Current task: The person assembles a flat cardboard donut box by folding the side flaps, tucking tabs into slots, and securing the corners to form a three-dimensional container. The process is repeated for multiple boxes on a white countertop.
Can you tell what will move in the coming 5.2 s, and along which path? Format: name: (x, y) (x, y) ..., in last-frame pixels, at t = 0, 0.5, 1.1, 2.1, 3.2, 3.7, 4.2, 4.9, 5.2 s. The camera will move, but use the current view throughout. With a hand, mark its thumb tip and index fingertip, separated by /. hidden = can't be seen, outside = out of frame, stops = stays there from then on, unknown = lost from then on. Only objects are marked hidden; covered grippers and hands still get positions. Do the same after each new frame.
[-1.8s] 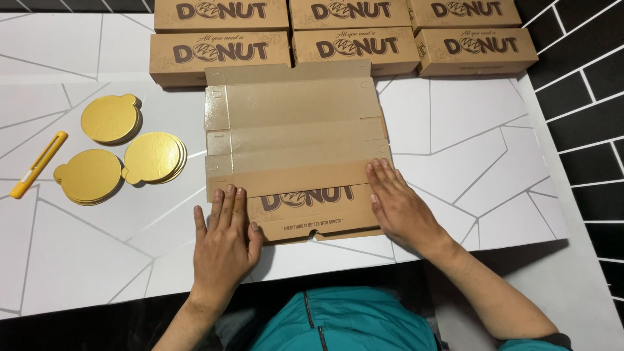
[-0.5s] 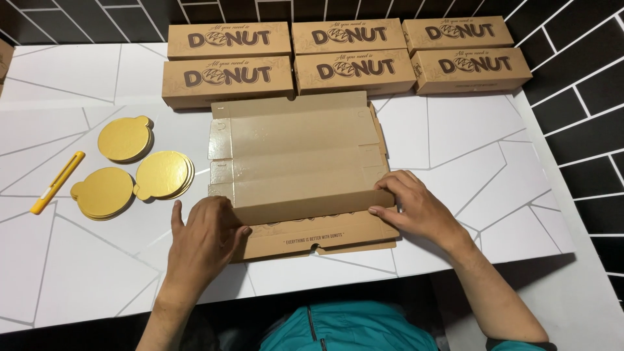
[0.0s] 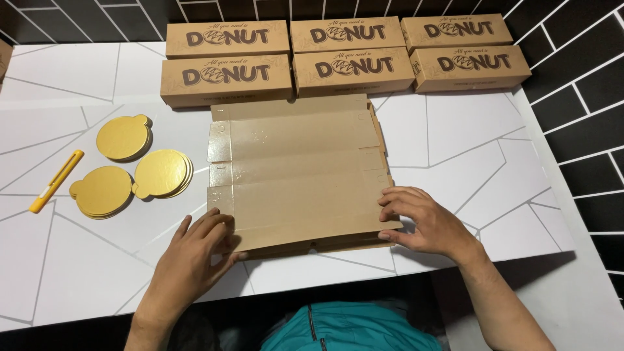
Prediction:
left hand: (239, 254)/(229, 236) (237, 234)/(241, 215) (334, 146)/(335, 115) (339, 134)/(339, 110) (337, 137)/(339, 109) (335, 136)/(339, 107) (333, 134)/(337, 127) (339, 145)/(340, 126) (340, 156)/(340, 130)
right hand: (381, 238)/(384, 224) (375, 144)/(373, 124) (356, 107)/(364, 106) (344, 126)/(344, 104) (349, 131)/(348, 111) (355, 131)/(357, 114) (365, 129)/(375, 112) (380, 122)/(369, 104) (364, 141)/(355, 117)

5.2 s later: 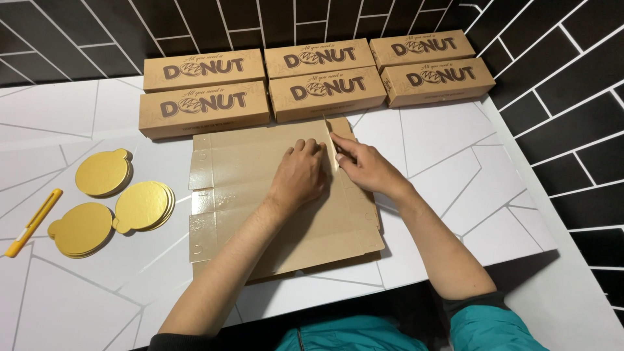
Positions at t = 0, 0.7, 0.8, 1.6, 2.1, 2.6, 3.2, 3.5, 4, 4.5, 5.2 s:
left hand: (321, 175)/(320, 150) (316, 175)/(318, 146) (315, 174)/(317, 150) (318, 179)/(316, 148) (315, 179)/(315, 149) (315, 178)/(315, 146) (316, 178)/(329, 161) (316, 178)/(326, 161) (319, 174)/(332, 168) (318, 179)/(323, 165) (327, 183)/(324, 180)
right hand: (341, 161)/(331, 138) (324, 182)/(317, 150) (326, 177)/(318, 149) (322, 173)/(321, 150) (335, 200)/(330, 171) (343, 184)/(338, 165) (368, 173)/(359, 154) (367, 171)/(360, 150) (363, 178)/(353, 166) (350, 191)/(334, 176) (335, 196)/(327, 179)

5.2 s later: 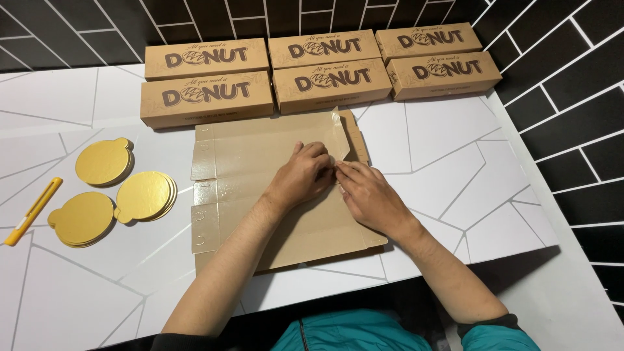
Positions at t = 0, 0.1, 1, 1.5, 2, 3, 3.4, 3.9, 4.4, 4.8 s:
left hand: (332, 176)/(329, 173) (332, 177)/(328, 172) (332, 190)/(329, 172) (331, 196)/(326, 181) (335, 201)/(328, 180) (329, 206)/(329, 189) (329, 201)/(330, 187) (332, 199)/(330, 194) stops
right hand: (340, 189)/(332, 172) (339, 190)/(332, 173) (376, 201)/(370, 174) (379, 203)/(371, 186) (382, 199)/(379, 172) (343, 229)/(340, 198) (336, 239)/(332, 209) (341, 216)/(344, 186) (340, 213)/(344, 184) (340, 214)/(345, 190)

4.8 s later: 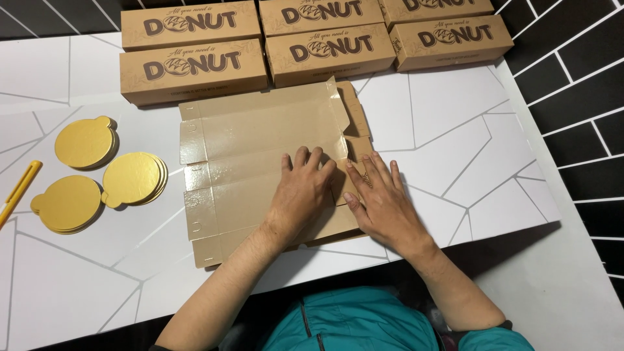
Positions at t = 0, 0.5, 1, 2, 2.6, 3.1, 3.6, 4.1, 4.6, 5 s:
left hand: (329, 180)/(328, 172) (328, 179)/(327, 170) (350, 211)/(330, 151) (347, 202)/(327, 174) (348, 205)/(326, 174) (347, 204)/(326, 175) (348, 203)/(326, 176) (304, 175)/(310, 149) (201, 127)/(180, 119) (205, 125)/(180, 112)
right hand: (341, 194)/(345, 168) (354, 227)/(355, 199) (380, 221)/(389, 187) (358, 236)/(356, 209) (355, 231)/(360, 200) (348, 250)/(358, 213) (357, 255)/(365, 233) (320, 181)/(317, 160) (244, 169)/(250, 133) (237, 158)/(253, 120)

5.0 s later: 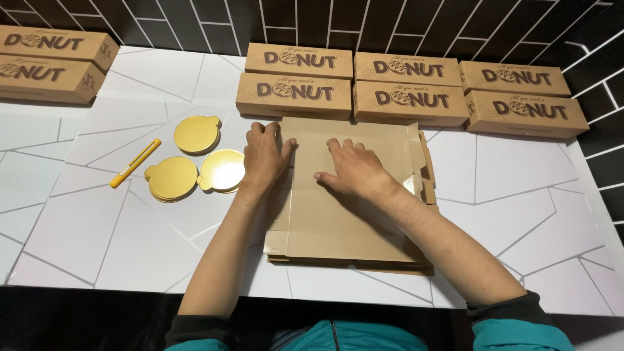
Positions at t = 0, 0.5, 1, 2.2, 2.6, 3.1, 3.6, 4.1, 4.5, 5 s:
left hand: (293, 141)/(274, 126) (295, 141)/(295, 118) (302, 152)/(307, 127) (296, 162)/(271, 150) (299, 162)/(272, 146) (298, 161)/(278, 155) (300, 170)/(268, 155) (298, 171)/(271, 154) (302, 170)/(300, 145) (308, 176)/(307, 152)
right hand: (316, 173)/(335, 145) (304, 151)/(308, 127) (308, 156)/(309, 126) (310, 161)/(310, 146) (311, 167)/(306, 152) (311, 168)/(306, 152) (308, 173)/(306, 153) (308, 173)/(305, 154) (310, 173)/(306, 153) (311, 175)/(306, 145)

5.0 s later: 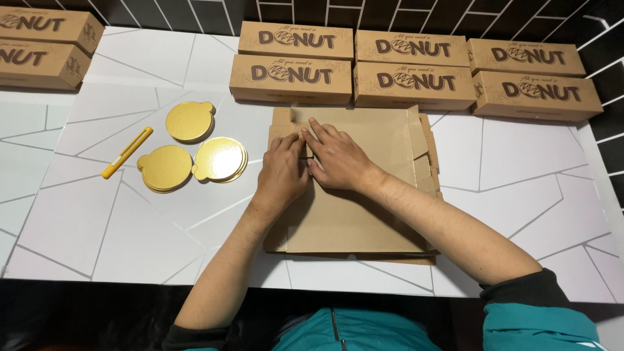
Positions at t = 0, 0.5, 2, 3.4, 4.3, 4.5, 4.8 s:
left hand: (306, 164)/(305, 139) (298, 168)/(299, 130) (290, 188)/(267, 158) (293, 201)/(298, 170) (302, 214)/(262, 180) (301, 213)/(260, 183) (301, 214)/(272, 180)
right hand: (310, 163)/(304, 132) (308, 164)/(304, 135) (311, 189)/(311, 166) (309, 191)/(302, 169) (310, 191)/(305, 168) (310, 196)/(307, 184) (314, 199)/(307, 189)

